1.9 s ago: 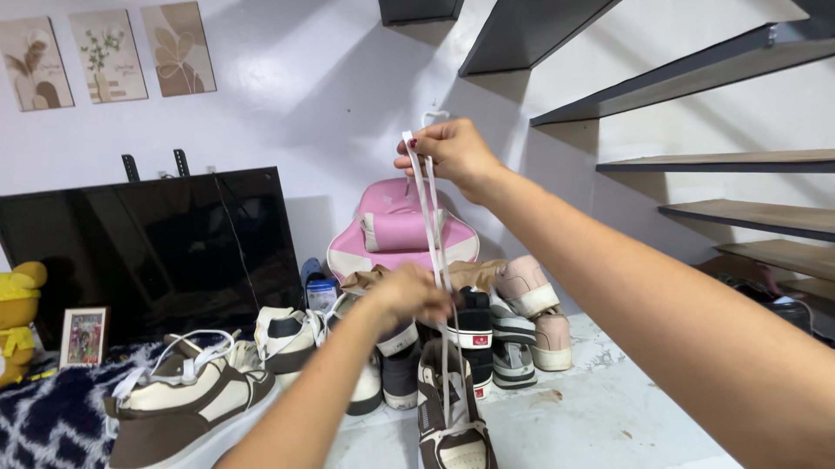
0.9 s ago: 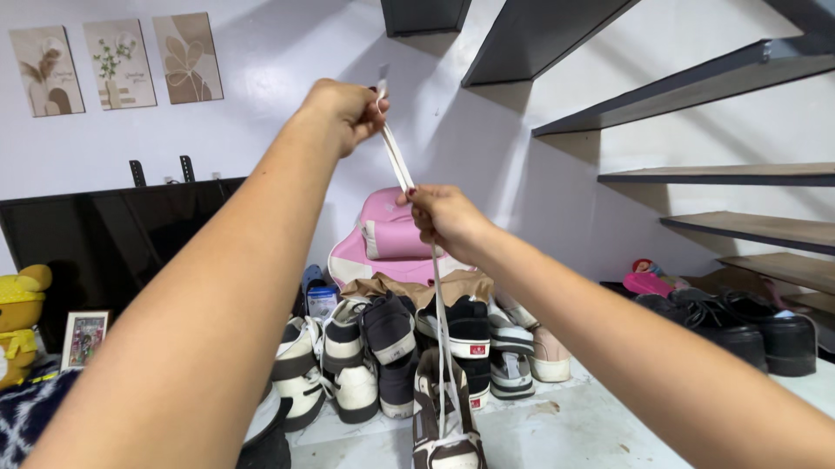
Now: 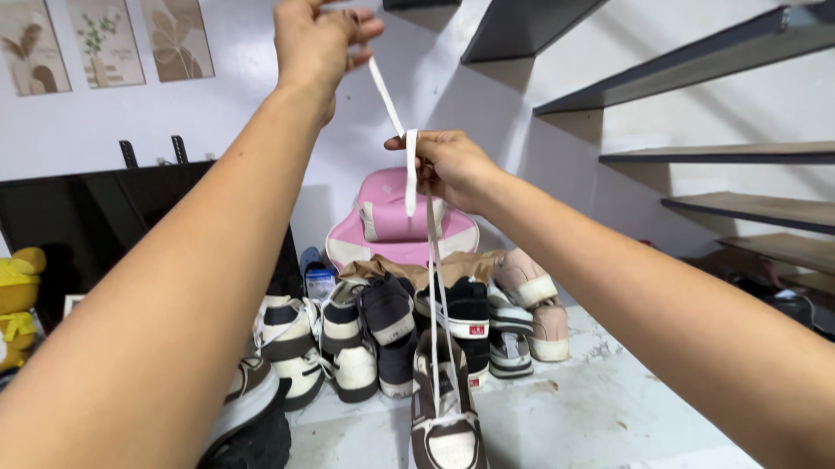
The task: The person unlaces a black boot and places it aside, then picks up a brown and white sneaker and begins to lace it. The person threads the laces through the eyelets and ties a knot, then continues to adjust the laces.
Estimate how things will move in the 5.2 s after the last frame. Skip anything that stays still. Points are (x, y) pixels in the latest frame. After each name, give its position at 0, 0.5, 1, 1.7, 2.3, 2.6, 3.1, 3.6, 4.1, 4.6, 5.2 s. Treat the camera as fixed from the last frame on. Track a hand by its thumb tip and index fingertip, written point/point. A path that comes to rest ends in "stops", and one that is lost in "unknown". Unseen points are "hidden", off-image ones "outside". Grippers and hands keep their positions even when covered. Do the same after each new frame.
white shoelace: (429, 221) (467, 272) (447, 361) (465, 385) (449, 355) (432, 359) (401, 364) (464, 386) (463, 404) (462, 413) (462, 415)
left hand: (345, 27)/(345, 3) (469, 376)/(467, 371) (423, 342)/(438, 345) (430, 352)/(445, 343) (424, 348)/(432, 347) (401, 319)/(407, 319) (310, 324)/(314, 327) (433, 411)/(435, 396) (441, 407)/(441, 404) (438, 413)/(438, 412) (447, 405)/(447, 401)
right hand: (409, 140)/(389, 149) (460, 154)/(442, 156) (467, 317)/(467, 286) (498, 341)/(483, 350) (447, 320)/(429, 312) (448, 372)/(436, 373) (500, 348)/(492, 350) (547, 354)/(542, 339) (483, 403)/(487, 406) (495, 412)/(488, 413) (477, 414)/(462, 406)

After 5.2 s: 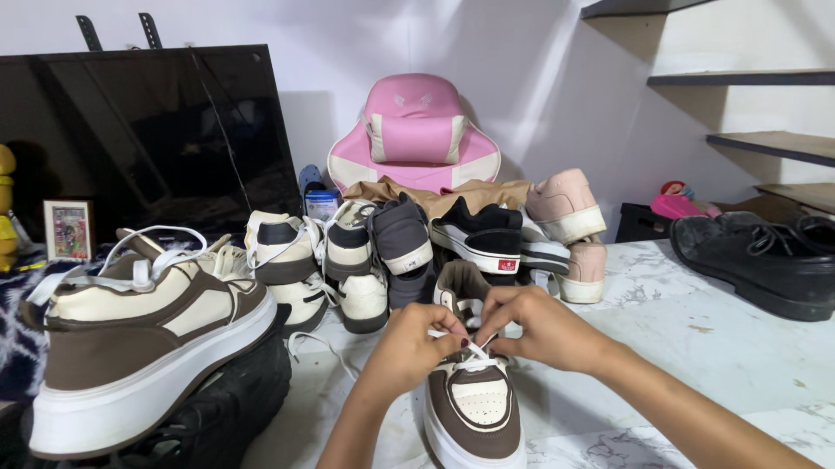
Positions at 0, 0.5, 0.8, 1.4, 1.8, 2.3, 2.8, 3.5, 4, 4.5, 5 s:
white shoelace: (476, 353) (475, 351) (482, 349) (478, 354) (472, 354) (442, 355) (402, 339) (325, 264) (334, 299) (447, 353) (450, 364)
left hand: (461, 342)/(459, 338) (454, 342)/(454, 338) (453, 342)/(451, 337) (441, 347)/(440, 341) (436, 345)/(434, 341) (417, 357)/(423, 349) (339, 327)/(341, 322) (121, 72)/(120, 60) (147, 138)/(162, 129) (438, 333)/(442, 330) (447, 346)/(443, 345)
right hand: (493, 353)/(477, 344) (495, 345)/(498, 337) (515, 343)/(512, 349) (513, 352)/(515, 357) (508, 358)/(510, 361) (463, 348)/(466, 339) (454, 353)/(462, 348) (452, 356)/(458, 351) (448, 355)/(453, 352) (465, 348)/(458, 347) (468, 350)/(462, 350)

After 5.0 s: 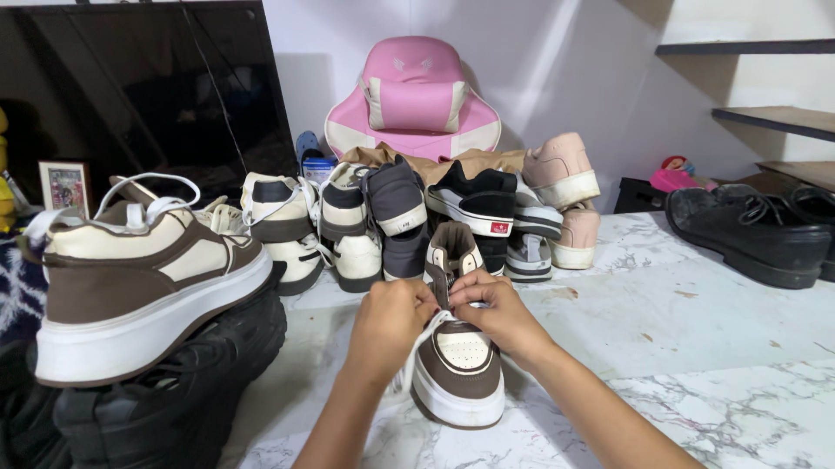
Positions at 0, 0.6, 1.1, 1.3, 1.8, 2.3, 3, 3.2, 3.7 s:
white shoelace: (436, 323) (439, 319) (437, 318) (438, 321) (444, 323) (478, 277) (457, 315) (469, 304) (471, 304)
left hand: (433, 305)/(428, 304) (434, 303)/(432, 303) (425, 305)/(425, 293) (425, 308)/(421, 299) (433, 309)/(431, 295) (431, 294)/(435, 287) (423, 304)/(446, 278) (429, 301)/(440, 288) (433, 299)/(440, 289)
right hand: (454, 311)/(448, 311) (455, 308)/(448, 310) (449, 321)/(447, 317) (451, 323)/(445, 318) (451, 315)/(448, 311) (592, 207)/(578, 194) (461, 309)/(454, 300) (483, 273)/(480, 271) (495, 265)/(479, 253)

